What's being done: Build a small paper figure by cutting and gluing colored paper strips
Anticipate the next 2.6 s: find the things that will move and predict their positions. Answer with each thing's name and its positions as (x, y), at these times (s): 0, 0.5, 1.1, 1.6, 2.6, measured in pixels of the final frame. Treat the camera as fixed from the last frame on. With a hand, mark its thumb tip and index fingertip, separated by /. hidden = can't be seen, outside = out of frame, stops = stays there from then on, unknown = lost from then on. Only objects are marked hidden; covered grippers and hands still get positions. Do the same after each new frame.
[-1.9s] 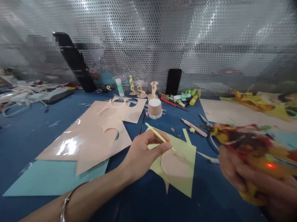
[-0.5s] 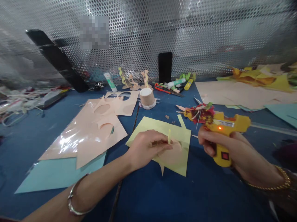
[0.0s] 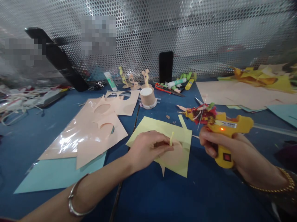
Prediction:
left hand: (173, 147)/(171, 150) (172, 147)/(171, 151) (171, 148)/(170, 151) (177, 159)/(172, 133) (171, 147)/(171, 148)

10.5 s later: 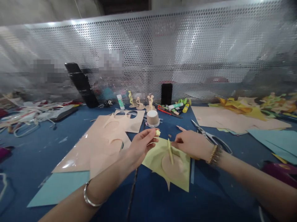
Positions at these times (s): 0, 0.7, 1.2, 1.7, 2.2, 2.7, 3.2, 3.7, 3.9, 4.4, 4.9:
yellow hot glue gun: hidden hidden (215, 156) (215, 156) (215, 156) (215, 156) (215, 156) (215, 156) (202, 150) (203, 148) (216, 138)
rolled yellow paper stick: (170, 152) (179, 158) (179, 155) (179, 157) (181, 158) (177, 159) stops
peach paper disc: (173, 166) (182, 174) (189, 175) (178, 170) (179, 171) (175, 171) stops
small folded yellow paper piece: (158, 133) (164, 138) (166, 141) (161, 131) (169, 133) stops
left hand: (158, 130)/(159, 131) (163, 136)/(164, 136) (166, 140)/(166, 137) (163, 131)/(164, 128) (167, 149)/(177, 144) (169, 167)/(178, 166) (172, 171)/(174, 169) (175, 166)/(173, 170) (175, 165)/(175, 170) (174, 166)/(174, 171) (178, 164)/(176, 166)
right hand: (173, 142)/(180, 148) (175, 152)/(177, 155) (177, 156)/(175, 152) (181, 156)/(181, 155) (182, 158)/(182, 157) (180, 159)/(181, 157) (177, 159)/(180, 156) (179, 158)/(179, 154) (206, 163)/(203, 146) (211, 156)/(210, 150) (211, 150)/(223, 165)

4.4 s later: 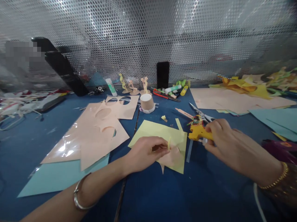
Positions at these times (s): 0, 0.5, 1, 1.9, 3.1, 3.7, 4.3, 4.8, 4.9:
yellow hot glue gun: (200, 131) (215, 119) (204, 142) (202, 145) stops
left hand: (168, 151)/(167, 155) (171, 149)/(170, 150) (168, 148)/(168, 152) (167, 148)/(170, 150) stops
right hand: (207, 138)/(207, 132) (209, 132)/(221, 147) (199, 154)/(206, 164) (197, 155)/(213, 175) (197, 155)/(225, 178) (195, 156)/(228, 180) (196, 156)/(230, 180) stops

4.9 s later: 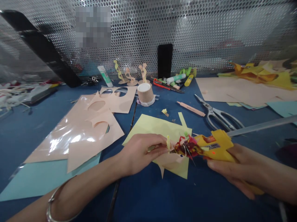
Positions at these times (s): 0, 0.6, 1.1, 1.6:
yellow hot glue gun: (211, 146) (211, 146) (213, 142) (218, 141)
right hand: (206, 162)/(251, 196) (205, 162)/(250, 195) (204, 154)/(223, 176) (209, 155)/(223, 178)

